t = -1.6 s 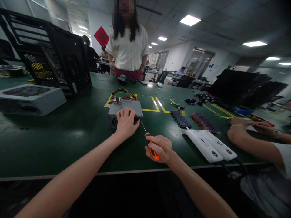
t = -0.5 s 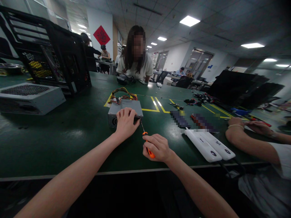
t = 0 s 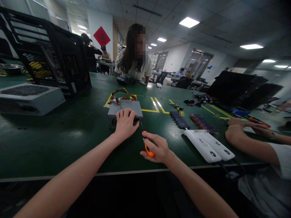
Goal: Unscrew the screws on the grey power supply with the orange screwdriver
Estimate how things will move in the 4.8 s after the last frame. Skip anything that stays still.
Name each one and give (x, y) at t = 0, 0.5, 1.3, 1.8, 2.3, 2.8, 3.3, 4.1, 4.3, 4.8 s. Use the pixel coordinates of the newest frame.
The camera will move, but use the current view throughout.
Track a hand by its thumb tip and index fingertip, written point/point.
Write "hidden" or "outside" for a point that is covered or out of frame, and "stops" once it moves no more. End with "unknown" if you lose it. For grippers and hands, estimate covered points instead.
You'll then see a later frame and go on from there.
right hand: (141, 153)/(142, 144) (140, 154)/(142, 145) (141, 146)/(145, 141) (143, 144)/(141, 139) (145, 147)/(143, 140) (151, 142)/(151, 137) (148, 142)/(151, 139) (146, 148)/(145, 140) (147, 145)/(148, 137) (146, 145)/(147, 138)

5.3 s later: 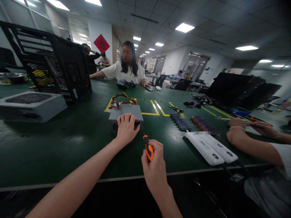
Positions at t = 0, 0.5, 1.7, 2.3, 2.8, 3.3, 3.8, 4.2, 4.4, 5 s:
orange and black screwdriver: (147, 142) (147, 143) (149, 141) (147, 143) (142, 145) (140, 143) (139, 142) (138, 141) (136, 141) (133, 139)
left hand: (138, 125)/(136, 120) (138, 125)/(136, 120) (138, 124)/(136, 120) (138, 125)/(136, 120) (129, 123)/(134, 118) (123, 119)/(127, 118) (124, 119)/(127, 119) (127, 123)/(130, 121) (128, 125)/(131, 123) (132, 125)/(133, 125)
right hand: (147, 151)/(147, 143) (146, 152)/(147, 142) (148, 150)/(151, 140) (146, 151)/(147, 143) (144, 156)/(144, 147) (140, 153)/(140, 144) (140, 152)/(139, 143) (139, 151)/(136, 144) (135, 151)/(133, 146) (134, 151)/(130, 142)

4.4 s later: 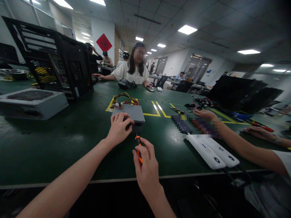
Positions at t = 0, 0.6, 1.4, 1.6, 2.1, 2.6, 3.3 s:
right hand: (137, 153)/(134, 148) (137, 153)/(132, 143) (135, 149)/(135, 143) (132, 148)/(139, 144) (134, 147)/(140, 143) (135, 146)/(140, 141) (142, 143)/(142, 139)

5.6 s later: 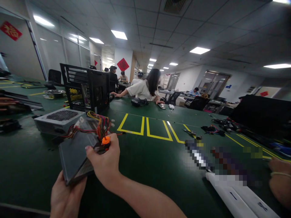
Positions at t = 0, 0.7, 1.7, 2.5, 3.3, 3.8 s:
orange and black screwdriver: (106, 141) (110, 129) (132, 125) (98, 122) (124, 122) (109, 119)
grey power supply with coloured cables: (81, 153) (91, 146) (106, 138) (37, 136) (95, 134) (82, 131)
left hand: (71, 164)/(77, 151) (85, 156)/(88, 148) (86, 153)/(89, 147) outside/(6, 149) (83, 141)/(84, 138) (31, 140)/(37, 141)
right hand: (91, 148)/(102, 143) (99, 133)/(107, 130) (122, 126)/(127, 128) (78, 121)/(90, 125) (116, 122)/(117, 123) (101, 121)/(103, 121)

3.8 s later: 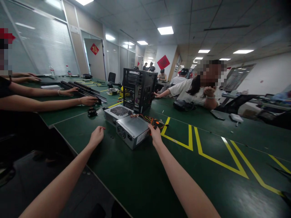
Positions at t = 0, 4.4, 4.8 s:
orange and black screwdriver: (156, 124) (265, 184) (285, 211)
grey power supply with coloured cables: (134, 130) (201, 163) (201, 163)
left hand: (104, 129)/(106, 130) (187, 153)/(183, 153) (214, 202)/(213, 201)
right hand: (150, 124)/(150, 124) (245, 176)/(241, 176) (260, 198)/(261, 203)

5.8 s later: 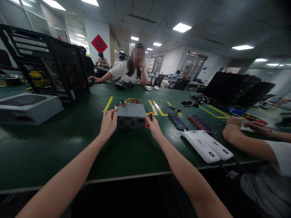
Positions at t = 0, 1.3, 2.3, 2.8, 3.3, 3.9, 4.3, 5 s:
orange and black screwdriver: (151, 117) (144, 147) (141, 150) (145, 143) (143, 141) (143, 141) (142, 141) (141, 138)
left hand: (116, 113)/(117, 110) (133, 123)/(133, 128) (135, 127)/(132, 132) (126, 119)/(126, 118) (122, 117)/(123, 116) (121, 118)/(121, 118) (120, 118)/(122, 117) (142, 130)/(139, 139)
right hand: (146, 115)/(147, 119) (143, 151)/(144, 145) (141, 154)/(140, 149) (146, 147)/(146, 142) (143, 145)/(144, 141) (143, 145)/(143, 140) (142, 145)/(142, 140) (142, 144)/(142, 135)

